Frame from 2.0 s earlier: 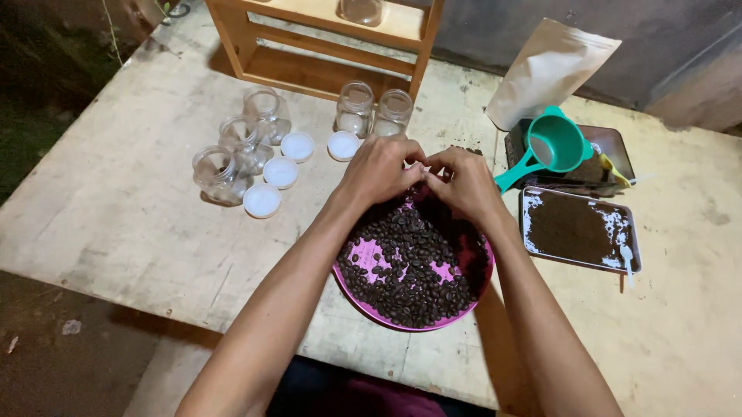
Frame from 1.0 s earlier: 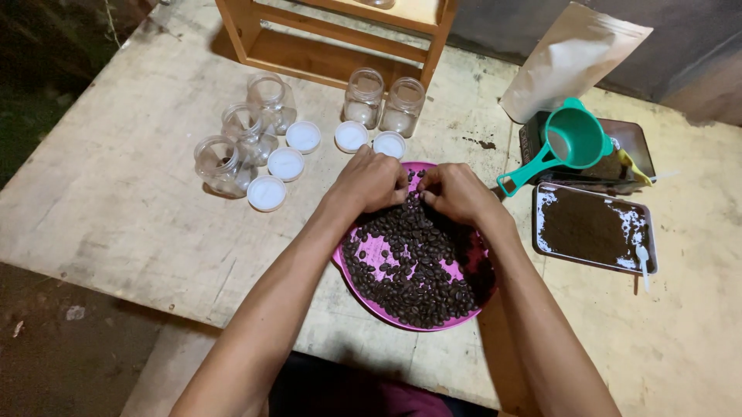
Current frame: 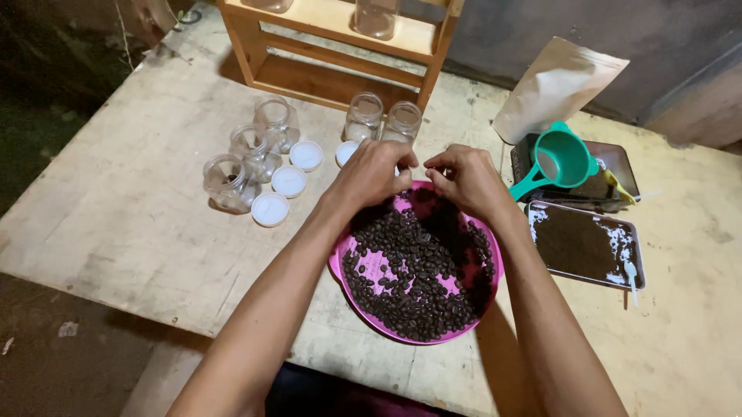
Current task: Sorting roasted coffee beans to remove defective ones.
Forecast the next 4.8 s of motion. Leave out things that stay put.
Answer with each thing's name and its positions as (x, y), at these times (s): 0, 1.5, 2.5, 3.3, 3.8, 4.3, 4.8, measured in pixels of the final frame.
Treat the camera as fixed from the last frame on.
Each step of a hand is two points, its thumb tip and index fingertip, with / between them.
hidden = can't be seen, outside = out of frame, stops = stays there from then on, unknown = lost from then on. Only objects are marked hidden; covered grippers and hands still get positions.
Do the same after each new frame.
left hand: (410, 174)/(407, 171) (221, 166)/(219, 164) (264, 158)/(264, 159) (430, 174)/(425, 174) (417, 217)/(416, 211) (409, 242)/(411, 232) (407, 228)/(406, 226)
right hand: (431, 176)/(428, 168) (239, 167)/(234, 160) (290, 166)/(287, 151) (446, 179)/(447, 165) (434, 213)/(431, 202) (427, 247)/(425, 235) (430, 233)/(431, 223)

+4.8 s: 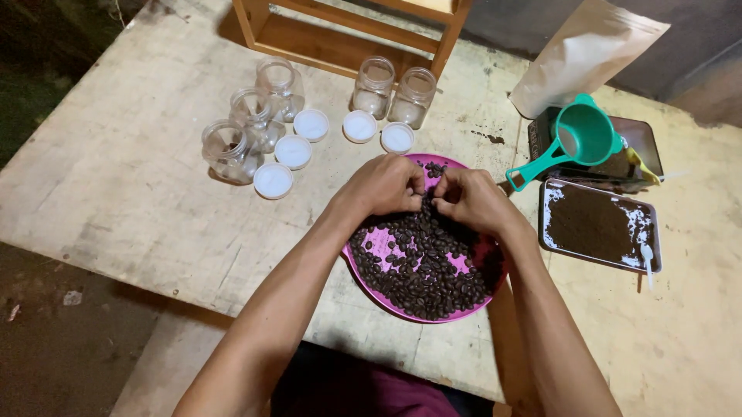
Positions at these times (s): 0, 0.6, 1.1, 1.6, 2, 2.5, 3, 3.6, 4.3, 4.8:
roasted coffee bean: hidden (425, 199) (439, 165) (440, 120) (395, 116) (256, 118) (219, 121) hidden hidden hidden
left hand: (416, 203)/(415, 201) (414, 200)/(418, 199) (430, 169)/(430, 168) (431, 127)/(432, 122) (387, 123)/(385, 121) (246, 130)/(253, 126) (208, 134)/(213, 128) (212, 133)/(212, 125) (246, 100)/(241, 71) (372, 112)/(374, 96)
right hand: (440, 208)/(441, 198) (437, 206)/(434, 200) (451, 167)/(451, 162) (452, 129)/(446, 118) (402, 122)/(397, 113) (272, 127)/(261, 119) (233, 126)/(228, 120) (232, 133)/(223, 125) (271, 123)/(261, 95) (390, 132)/(387, 109)

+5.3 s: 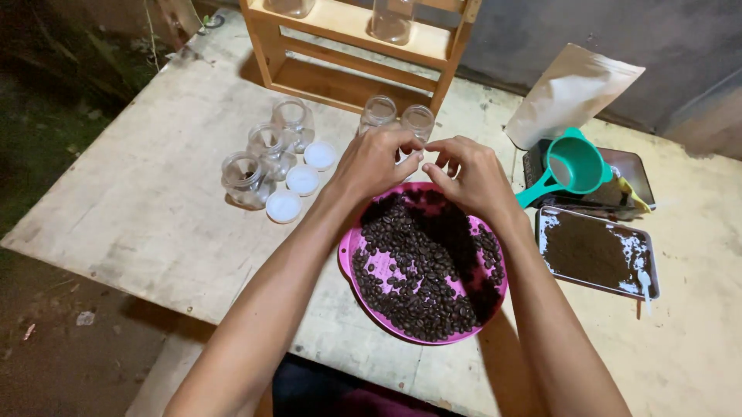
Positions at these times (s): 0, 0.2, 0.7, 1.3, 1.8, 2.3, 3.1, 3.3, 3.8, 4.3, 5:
roasted coffee bean: hidden hidden hidden hidden (389, 216) (398, 191) (386, 144) (351, 140) (248, 145) (236, 150) hidden
left hand: (419, 156)/(418, 152) (407, 171)/(406, 170) (389, 213)/(384, 210) (384, 216)/(382, 214) (381, 216)/(383, 214) (391, 192)/(394, 191) (381, 146)/(380, 142) (344, 145)/(347, 142) (237, 149)/(241, 146) (226, 154)/(229, 150) (229, 148)/(232, 150)
right hand: (431, 169)/(426, 150) (421, 183)/(416, 169) (401, 223)/(401, 215) (400, 226)/(401, 219) (394, 230)/(397, 223) (408, 199)/(410, 196) (390, 152)/(393, 148) (360, 152)/(361, 145) (257, 153)/(259, 147) (246, 156)/(246, 152) (249, 162)/(244, 153)

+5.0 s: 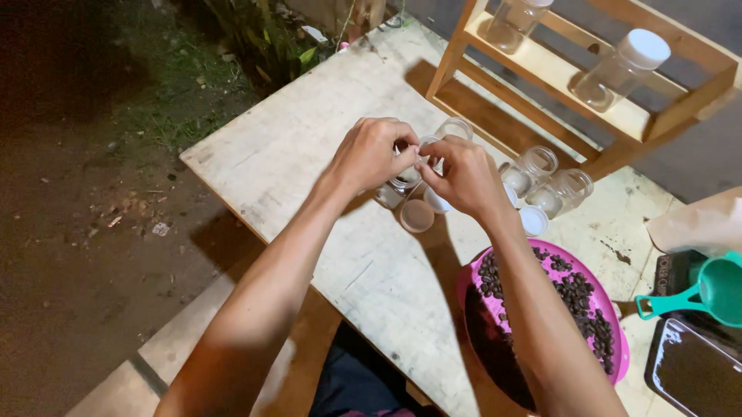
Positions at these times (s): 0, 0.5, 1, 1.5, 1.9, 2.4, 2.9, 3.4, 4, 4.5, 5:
roasted coffee bean: hidden hidden hidden hidden hidden (551, 285) (585, 264) (573, 233) (487, 192) (429, 171) (417, 169)
left hand: (415, 151)/(413, 153) (494, 185)/(493, 184) (585, 235)/(584, 235) (579, 266)/(584, 263) (548, 282)/(551, 278) (549, 282)/(542, 276) (582, 263)/(573, 257) (570, 232)/(564, 228) (482, 194)/(479, 191) (424, 172)/(423, 169) (410, 170)/(410, 169)
right hand: (423, 168)/(420, 158) (503, 206)/(504, 192) (588, 253)/(588, 238) (581, 279)/(581, 266) (567, 298)/(565, 284) (557, 293)/(558, 285) (594, 273)/(596, 266) (579, 246)/(582, 239) (485, 202)/(487, 196) (429, 181)/(432, 175) (424, 176)/(423, 173)

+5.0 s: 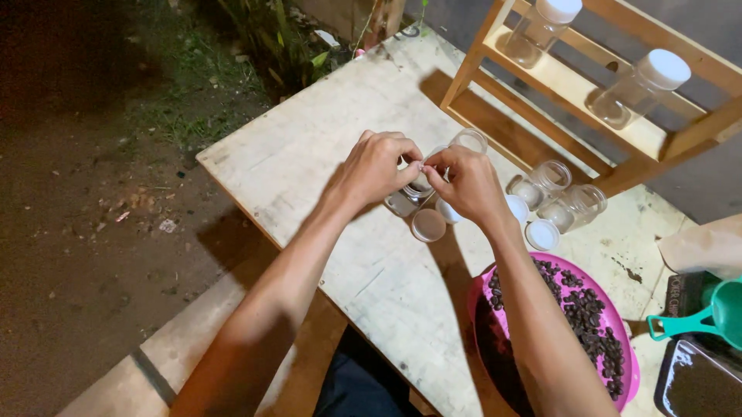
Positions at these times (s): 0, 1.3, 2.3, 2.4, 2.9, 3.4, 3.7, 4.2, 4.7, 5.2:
roasted coffee bean: hidden hidden hidden hidden (537, 262) (541, 258) (566, 243) (573, 213) (478, 182) (429, 170)
left hand: (416, 165)/(416, 165) (585, 234)/(582, 235) (528, 269)/(528, 262) (528, 269)/(526, 261) (532, 263)/(529, 257) (538, 257)/(533, 254) (559, 240)/(557, 237) (566, 214)/(563, 211) (473, 184)/(471, 182) (424, 173)/(424, 171)
right hand: (429, 173)/(428, 169) (594, 243)/(599, 232) (545, 279)/(544, 272) (543, 279)/(545, 275) (541, 271)/(541, 266) (544, 265)/(545, 262) (570, 250)/(573, 247) (577, 221)/(576, 214) (484, 190)/(482, 184) (434, 177)/(431, 170)

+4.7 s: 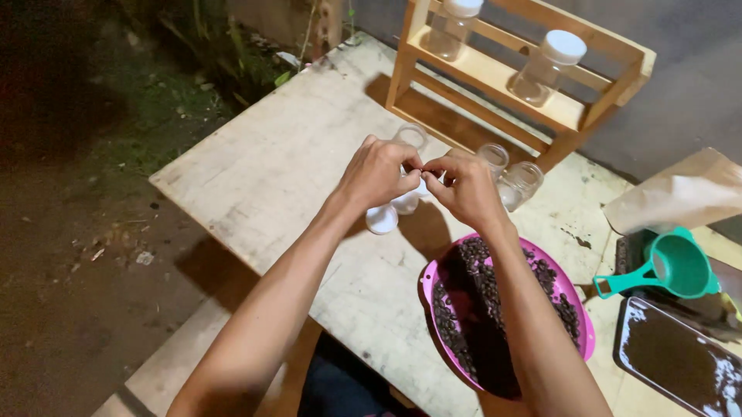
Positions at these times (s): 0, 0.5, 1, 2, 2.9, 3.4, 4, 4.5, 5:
roasted coffee bean: (421, 171) (375, 166) hidden hidden hidden hidden hidden hidden hidden
left hand: (416, 174)/(415, 173) (371, 170)/(371, 168) (367, 166)/(365, 168) (498, 197)/(497, 197) (524, 246)/(521, 242) (508, 265)/(502, 261) (504, 263)/(497, 257) (499, 261)/(498, 256) (498, 261)/(496, 256)
right hand: (426, 178)/(424, 173) (380, 172)/(377, 166) (380, 174)/(376, 170) (506, 210)/(504, 198) (529, 262)/(525, 251) (514, 279)/(515, 271) (514, 266)/(514, 259) stops

